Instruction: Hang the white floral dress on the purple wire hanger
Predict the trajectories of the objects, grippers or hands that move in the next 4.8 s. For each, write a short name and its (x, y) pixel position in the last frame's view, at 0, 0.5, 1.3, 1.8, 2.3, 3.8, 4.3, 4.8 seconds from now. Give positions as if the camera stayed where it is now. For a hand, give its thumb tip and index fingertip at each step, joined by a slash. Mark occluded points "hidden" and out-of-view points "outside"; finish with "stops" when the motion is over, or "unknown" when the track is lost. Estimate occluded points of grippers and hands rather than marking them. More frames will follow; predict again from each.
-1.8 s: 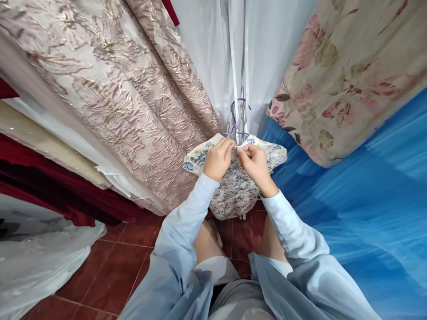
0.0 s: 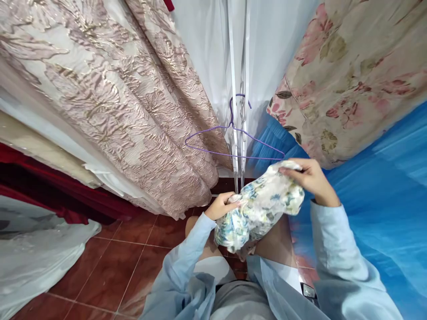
white dress with blue flowers: (259, 206) (245, 187) (235, 172) (236, 171) (234, 172) (218, 204) (228, 197) (232, 187)
right hand: (278, 170)/(281, 174) (260, 143)/(261, 143) (260, 145)/(261, 148) (262, 143)/(264, 146) (258, 145)/(258, 149) (239, 235)/(235, 238) (247, 229)/(242, 232) (231, 208)/(233, 211)

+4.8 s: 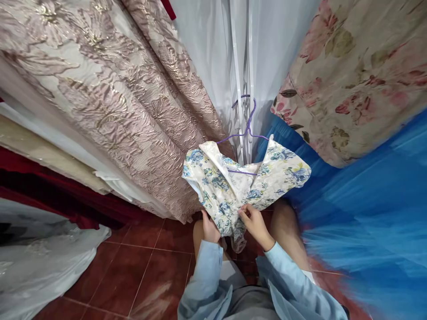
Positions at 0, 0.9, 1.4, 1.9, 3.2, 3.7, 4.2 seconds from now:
white dress with blue flowers: (239, 188) (247, 180) (248, 181) (252, 181) (267, 176) (280, 170) (278, 183)
left hand: (207, 208)/(222, 198) (245, 222)/(247, 221) (261, 226)/(259, 228) (258, 215)/(255, 212) (223, 179)/(228, 175) (295, 174)/(296, 157) (286, 201)/(279, 205)
right hand: (239, 210)/(241, 214) (242, 220)/(247, 228) (247, 166)/(248, 176) (254, 153)/(253, 159) (242, 199)/(249, 182) (269, 205)/(266, 202) (260, 221)/(255, 216)

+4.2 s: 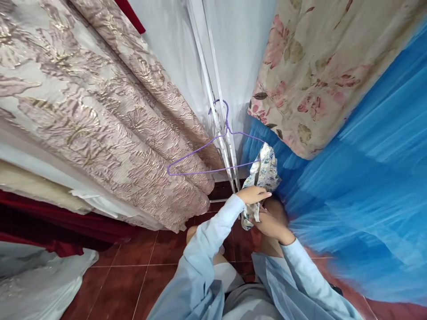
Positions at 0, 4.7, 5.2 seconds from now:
white dress with blue flowers: (262, 180) (225, 189) (219, 197)
right hand: (248, 218)/(244, 214) (251, 224)/(247, 225) (252, 227)/(252, 235)

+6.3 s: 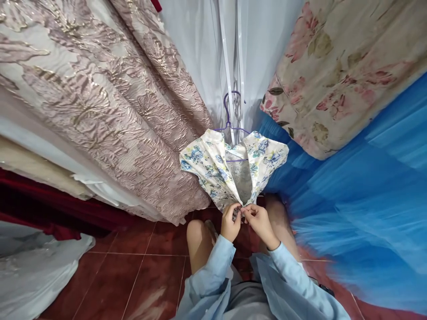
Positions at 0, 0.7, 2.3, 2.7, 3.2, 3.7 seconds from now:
white dress with blue flowers: (235, 171) (235, 178) (246, 185) (256, 218) (262, 185) (241, 176)
left hand: (239, 212)/(241, 206) (253, 220)/(251, 224) unknown
right hand: (240, 209)/(241, 215) (233, 151)/(233, 163) (233, 203)/(234, 194) (253, 210)/(252, 210) (281, 146)/(282, 147) (261, 148)/(261, 145)

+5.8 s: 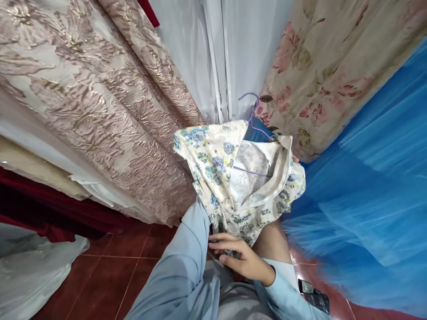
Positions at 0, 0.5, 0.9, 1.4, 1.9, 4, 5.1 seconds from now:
white dress with blue flowers: (237, 185) (221, 191) (231, 182) (235, 178) (237, 174) (255, 185) (269, 207)
right hand: (219, 261)/(208, 246) (230, 242)/(222, 240) (229, 215)/(232, 217) (231, 219)/(231, 225) (233, 195)/(232, 201) (226, 212)/(227, 199) (313, 172)/(312, 173)

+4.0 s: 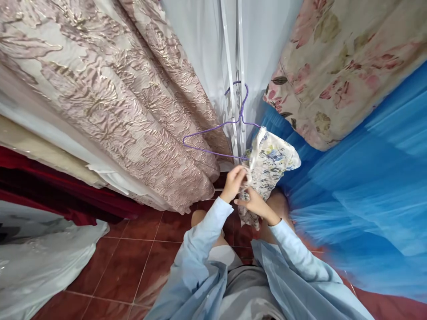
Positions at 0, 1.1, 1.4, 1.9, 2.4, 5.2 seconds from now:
white dress with blue flowers: (267, 173) (283, 194) (256, 186) (235, 188) (230, 159) (225, 174)
purple wire hanger: (235, 136) (235, 136) (235, 136) (231, 139) (239, 128) (230, 134)
right hand: (237, 200)/(237, 188) (335, 158)/(333, 160) (278, 126)/(275, 126) (262, 139)/(260, 142) (262, 138)/(262, 147) (242, 203)/(244, 208)

